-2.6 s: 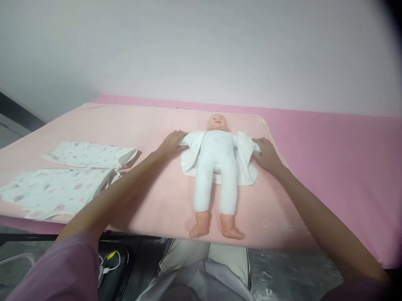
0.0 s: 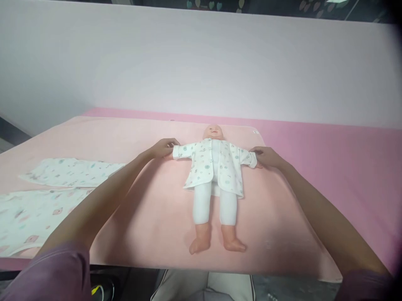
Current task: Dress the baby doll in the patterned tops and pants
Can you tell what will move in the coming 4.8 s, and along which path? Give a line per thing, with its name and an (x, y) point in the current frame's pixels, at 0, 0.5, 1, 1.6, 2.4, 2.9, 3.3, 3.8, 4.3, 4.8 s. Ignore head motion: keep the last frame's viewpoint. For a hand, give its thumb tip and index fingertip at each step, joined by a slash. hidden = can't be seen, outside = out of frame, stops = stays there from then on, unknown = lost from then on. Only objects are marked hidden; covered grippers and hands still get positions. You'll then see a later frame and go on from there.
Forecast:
left hand: (177, 150)/(178, 149) (172, 154)/(168, 154) (180, 161)/(174, 163) (170, 155)/(166, 154) (176, 154)/(179, 151) (173, 152)/(175, 151) (167, 151)/(171, 145) (210, 184)/(204, 179) (165, 160)/(163, 158) (192, 152)/(190, 141)
right hand: (254, 156)/(250, 155) (258, 164)/(260, 164) (254, 164)/(257, 164) (262, 162)/(260, 162) (253, 158)/(250, 157) (260, 157)/(257, 156) (266, 155)/(261, 149) (221, 187)/(227, 185) (262, 174)/(262, 166) (232, 154)/(233, 143)

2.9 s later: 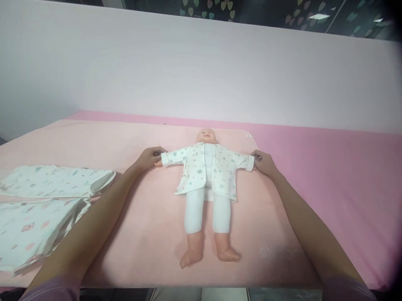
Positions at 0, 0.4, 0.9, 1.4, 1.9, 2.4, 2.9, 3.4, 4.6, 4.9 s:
patterned baby top: (207, 168) (208, 167) (206, 168) (206, 171) (203, 173) (167, 189) stops
patterned baby pants: (57, 181) (57, 181) (57, 181) (57, 181) (57, 181) (74, 181) (110, 181) (212, 179) (248, 175) (222, 184)
left hand: (165, 157)/(167, 156) (158, 156)/(162, 150) (202, 190)/(196, 185) (156, 165)/(153, 163) (184, 156)/(183, 145) unknown
right hand: (253, 160)/(250, 159) (258, 158)/(254, 152) (214, 192)/(220, 191) (255, 178)/(255, 169) (226, 158)/(226, 147) (259, 278)/(251, 254) (254, 273)/(248, 259) unknown

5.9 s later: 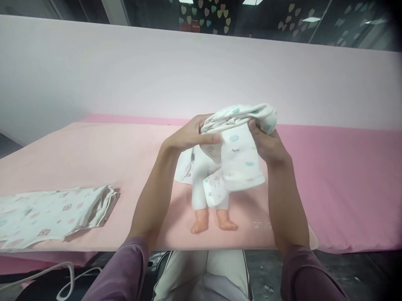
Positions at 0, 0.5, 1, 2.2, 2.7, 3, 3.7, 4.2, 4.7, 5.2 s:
patterned baby pants: (237, 149) (237, 138) (238, 162) (209, 206) (211, 208) (215, 202) (216, 200) (218, 199) (219, 204) (220, 202)
left hand: (225, 136)/(225, 128) (225, 133)/(229, 124) (235, 175)/(232, 161) (189, 205)/(189, 206) (214, 199)/(210, 191) (215, 190)/(212, 187) (216, 184)/(213, 184) (214, 193)/(213, 187) (216, 188)/(214, 183) (217, 186)/(218, 184)
right hand: (241, 131)/(225, 128) (246, 127)/(231, 127) (240, 177)/(230, 157) (209, 206)/(210, 199) (216, 201)/(224, 193) (227, 191)/(228, 187) (227, 199)/(220, 192) (224, 193)/(223, 195) (227, 199)/(221, 198) (229, 193)/(218, 193)

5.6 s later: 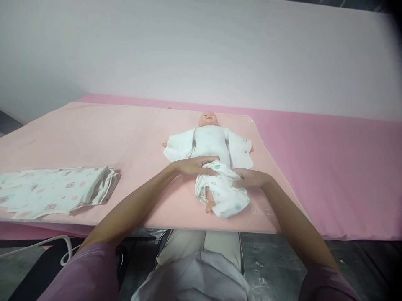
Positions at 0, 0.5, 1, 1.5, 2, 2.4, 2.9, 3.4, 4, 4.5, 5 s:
patterned baby pants: (221, 189) (221, 191) (221, 186) (220, 179) (225, 202) (233, 208) (229, 208) (220, 199) (215, 189) (213, 188) (212, 186)
left hand: (218, 177)/(218, 174) (218, 177)/(220, 176) (214, 188)/(216, 183) (211, 191)/(216, 185) (225, 194)/(230, 188) (225, 204)/(233, 196) (220, 206)/(229, 192) (216, 198)/(226, 189) (214, 181)/(206, 181) (201, 171)/(197, 177) (189, 163)/(197, 169)
right hand: (229, 182)/(221, 184) (231, 187)/(223, 188) (235, 194)/(219, 185) (234, 190)/(218, 179) (230, 209)/(237, 210) (243, 212)/(245, 206) (236, 209)/(237, 204) (229, 203)/(231, 193) (223, 182)/(229, 177) (227, 173)/(221, 173) unknown

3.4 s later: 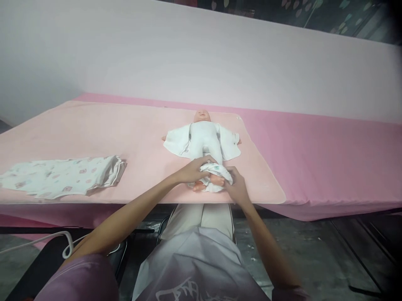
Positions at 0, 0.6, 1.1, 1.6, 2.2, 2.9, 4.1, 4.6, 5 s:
patterned baby pants: (213, 176) (209, 169) (207, 168) (206, 167) (204, 160) (203, 156) stops
left hand: (210, 175)/(217, 168) (208, 161)/(202, 163) (197, 155)/(194, 162) (187, 149)/(194, 155) (195, 140)/(191, 146) (197, 130)/(191, 136) (191, 121)/(189, 128) (190, 127)/(189, 134) (192, 123)/(192, 132)
right hand: (220, 179)/(222, 172) (215, 162)/(220, 160) (218, 156)/(213, 158) unknown

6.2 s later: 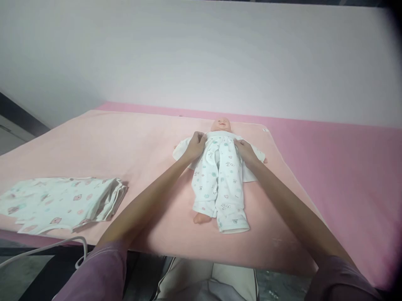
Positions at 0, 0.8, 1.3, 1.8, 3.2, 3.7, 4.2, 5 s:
patterned baby pants: (219, 180) (221, 213) (226, 223) (232, 238) (223, 191) (221, 206) stops
left hand: (208, 135)/(205, 138) (188, 218)/(186, 221) (223, 243)/(217, 231) (205, 230)/(208, 217) (205, 182)/(206, 183) (185, 158)/(178, 158) (216, 158)/(216, 150) (202, 168)/(203, 165)
right hand: (233, 135)/(238, 144) (222, 222)/(219, 222) (248, 236)/(249, 226) (263, 236)/(257, 226) (237, 185)/(239, 189) (259, 171)/(268, 173) (231, 159)/(233, 156) (232, 168)/(236, 167)

